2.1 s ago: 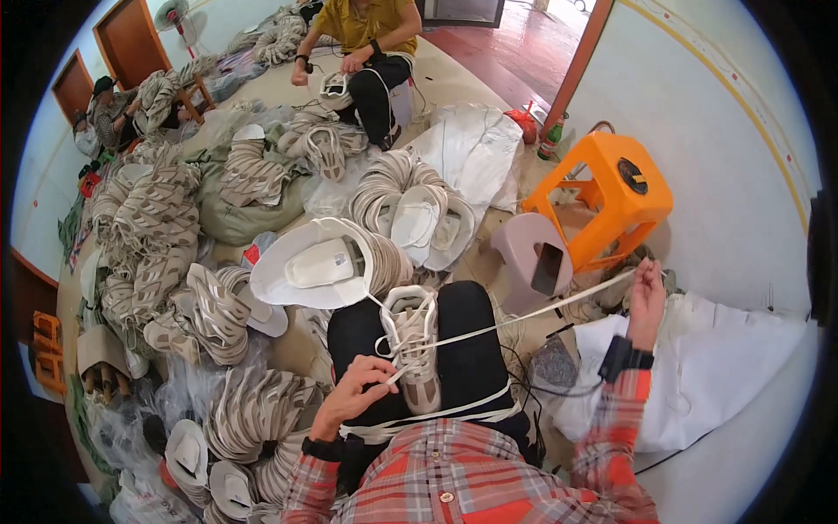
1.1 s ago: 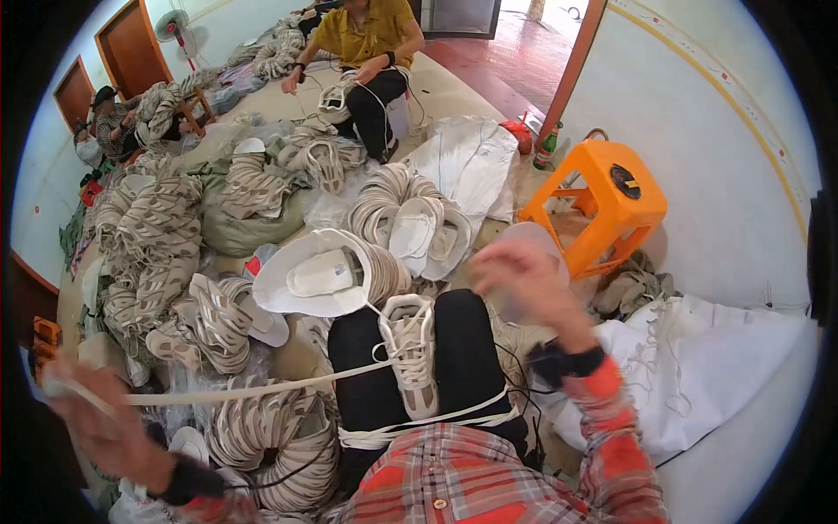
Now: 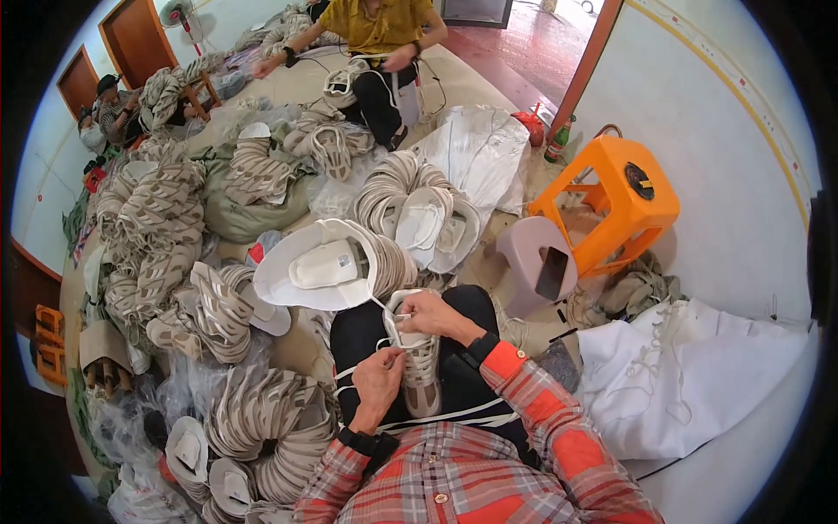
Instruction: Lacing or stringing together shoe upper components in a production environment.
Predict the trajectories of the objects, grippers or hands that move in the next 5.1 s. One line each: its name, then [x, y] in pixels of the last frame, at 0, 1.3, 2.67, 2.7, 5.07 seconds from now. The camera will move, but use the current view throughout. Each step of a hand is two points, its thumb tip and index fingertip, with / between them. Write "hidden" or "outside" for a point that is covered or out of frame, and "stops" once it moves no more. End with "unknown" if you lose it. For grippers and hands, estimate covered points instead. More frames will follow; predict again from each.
cream flat shoelace: [395, 347] [413, 341] [470, 347] [469, 348] [422, 343]
left hand: [402, 355]/[397, 351] [409, 350]/[405, 350] [388, 371]/[389, 352] [392, 366]/[393, 346] [415, 347]/[421, 337]
right hand: [399, 328]/[409, 320] [434, 351]/[438, 342] [599, 332]/[600, 331] [619, 331]/[618, 331] [440, 349]/[441, 346]

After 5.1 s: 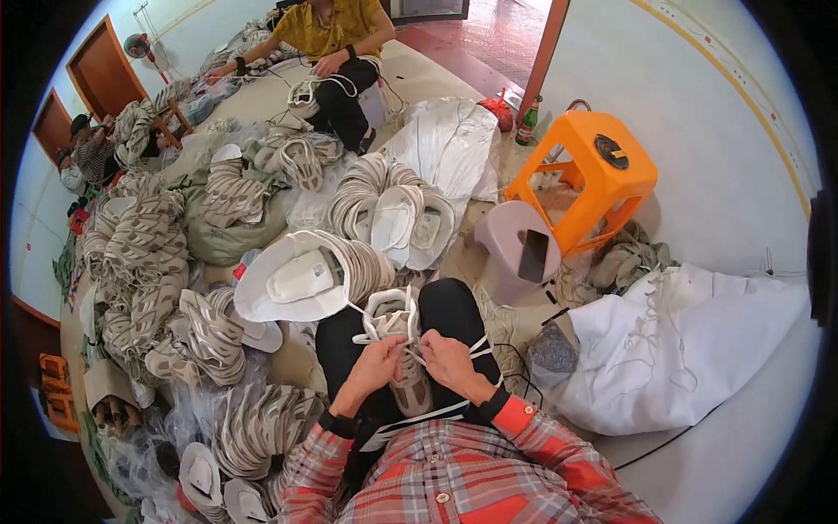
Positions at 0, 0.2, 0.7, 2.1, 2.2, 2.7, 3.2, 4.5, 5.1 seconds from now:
beige and white shoe upper: [401, 351] [401, 351] [402, 351] [397, 343] [397, 343] [400, 354] [402, 357] [400, 351] [394, 335]
cream flat shoelace: [406, 342] [408, 342] [411, 345] [318, 400] [346, 414] [386, 351] [390, 353] [416, 320] [480, 324]
left hand: [399, 346]/[404, 336] [403, 342]/[407, 349] [388, 336]/[382, 337] [206, 374]/[207, 364] [297, 369]/[301, 360] [372, 351]/[370, 349] [376, 349]/[372, 350] [360, 361]/[368, 356] [428, 349]/[429, 342]
right hand: [424, 346]/[426, 342] [423, 347]/[426, 343] [430, 361]/[438, 358] [376, 417]/[371, 407] [385, 406]/[380, 394] [394, 342]/[395, 338] [393, 336]/[384, 336] [552, 224]/[549, 223] [637, 227]/[638, 222]

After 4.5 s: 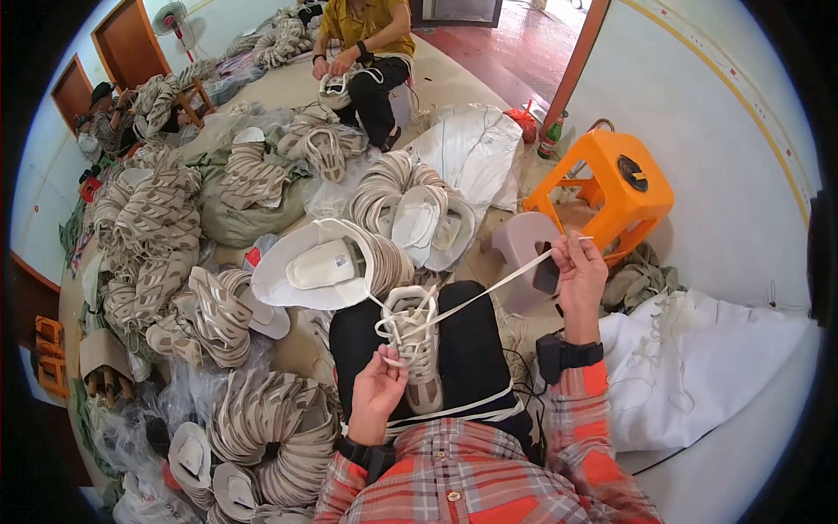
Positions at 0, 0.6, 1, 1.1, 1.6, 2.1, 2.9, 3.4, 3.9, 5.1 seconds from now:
cream flat shoelace: [439, 318] [495, 328] [459, 316] [449, 320] [408, 343] [417, 336] [418, 339] [406, 332] [397, 335] [419, 338]
left hand: [376, 355]/[384, 350] [447, 348]/[448, 341] [418, 328]/[423, 310] [394, 324]/[397, 308] [376, 331]/[372, 331] [421, 327]/[425, 321] [386, 305]/[384, 315] [284, 313]/[289, 319] [267, 345]/[271, 349] [413, 315]/[418, 307]
right hand: [579, 238]/[575, 236] [657, 248]/[658, 243] [606, 278]/[606, 274] [563, 290]/[562, 283] [443, 337]/[443, 335] [439, 334]/[438, 329] [445, 325]/[455, 326] [456, 363]/[459, 356] [448, 353]/[450, 349] [436, 282]/[434, 280]

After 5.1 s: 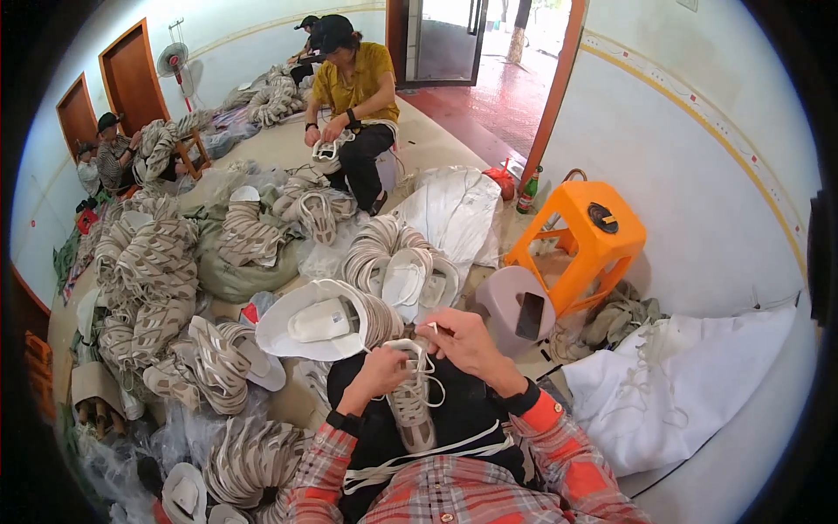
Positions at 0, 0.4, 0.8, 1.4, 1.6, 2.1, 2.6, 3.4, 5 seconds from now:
beige and white shoe upper: [410, 396] [413, 395] [413, 395] [412, 400] [413, 399] [415, 399] [388, 389] [409, 397] hidden
nested stack of shoe uppers: [365, 318] [365, 318] [365, 318] [365, 318] [365, 318] [365, 318] [352, 323] [339, 323] [354, 317]
beige and white shoe upper: [312, 321] [312, 321] [312, 321] [312, 321] [312, 321] [312, 321] [330, 360] [323, 364] [402, 423]
left hand: [406, 363]/[410, 356] [400, 337]/[408, 342] [396, 346]/[407, 347] [398, 354]/[405, 357] [401, 350]/[407, 351] [360, 357]/[357, 327] [308, 351]/[305, 347] [294, 352]/[289, 344] [380, 390]/[383, 380]
right hand: [426, 330]/[424, 329] [421, 330]/[417, 331] [410, 344]/[402, 335] [426, 381]/[430, 378] [425, 387]/[429, 387] [411, 363]/[413, 353] [408, 363]/[405, 355] [380, 346]/[386, 333] [433, 389]/[424, 392]

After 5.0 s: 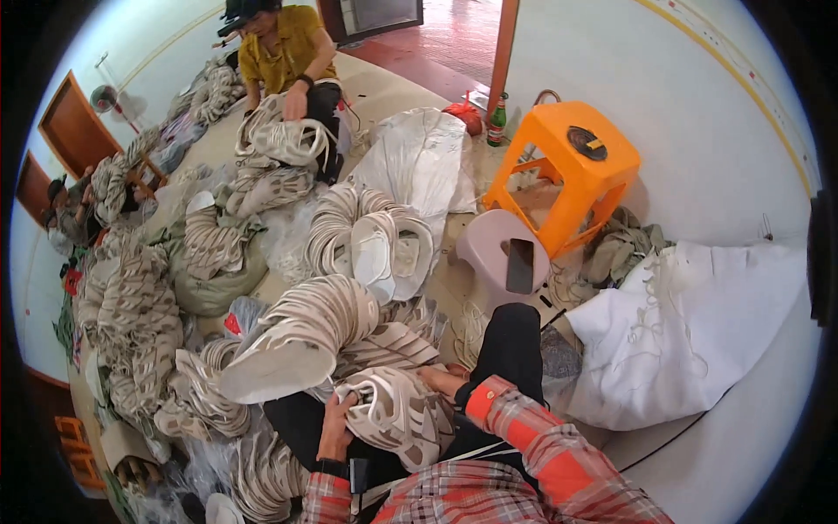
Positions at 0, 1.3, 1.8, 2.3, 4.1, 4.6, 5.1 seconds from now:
beige and white shoe upper: [397, 414] [415, 408] [391, 384] [400, 375] [380, 389] stops
cream flat shoelace: hidden hidden hidden hidden [324, 452] [380, 446] [416, 450]
left hand: [360, 391]/[361, 379] [362, 366]/[377, 364] [350, 349]/[338, 342] [402, 393]/[346, 365] [155, 460]/[155, 455] unknown
right hand: [422, 369]/[414, 373] [398, 362]/[386, 351] [381, 336]/[364, 319] [386, 333]/[375, 325] [517, 401]/[514, 399] [556, 332]/[556, 330] [578, 324]/[575, 317]

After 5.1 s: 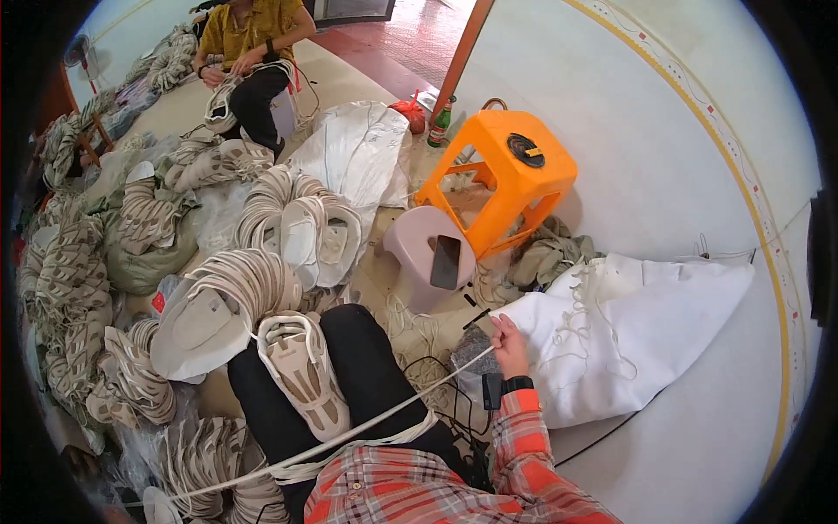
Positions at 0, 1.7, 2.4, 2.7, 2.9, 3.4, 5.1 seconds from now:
cream flat shoelace: [340, 439] [318, 403] [316, 403] [319, 402] [319, 403] [321, 401] [311, 402]
left hand: [106, 468]/[101, 466] [302, 406]/[295, 401] [310, 405]/[301, 400] [312, 407]/[305, 403] [311, 407]/[304, 403] [312, 408]/[306, 402] [157, 454]/[158, 445]
right hand: [501, 319]/[499, 313] [330, 395]/[331, 393] [326, 393]/[321, 387] [330, 391]/[323, 384] [330, 393]/[325, 387] [334, 390]/[334, 378] [480, 336]/[468, 327]

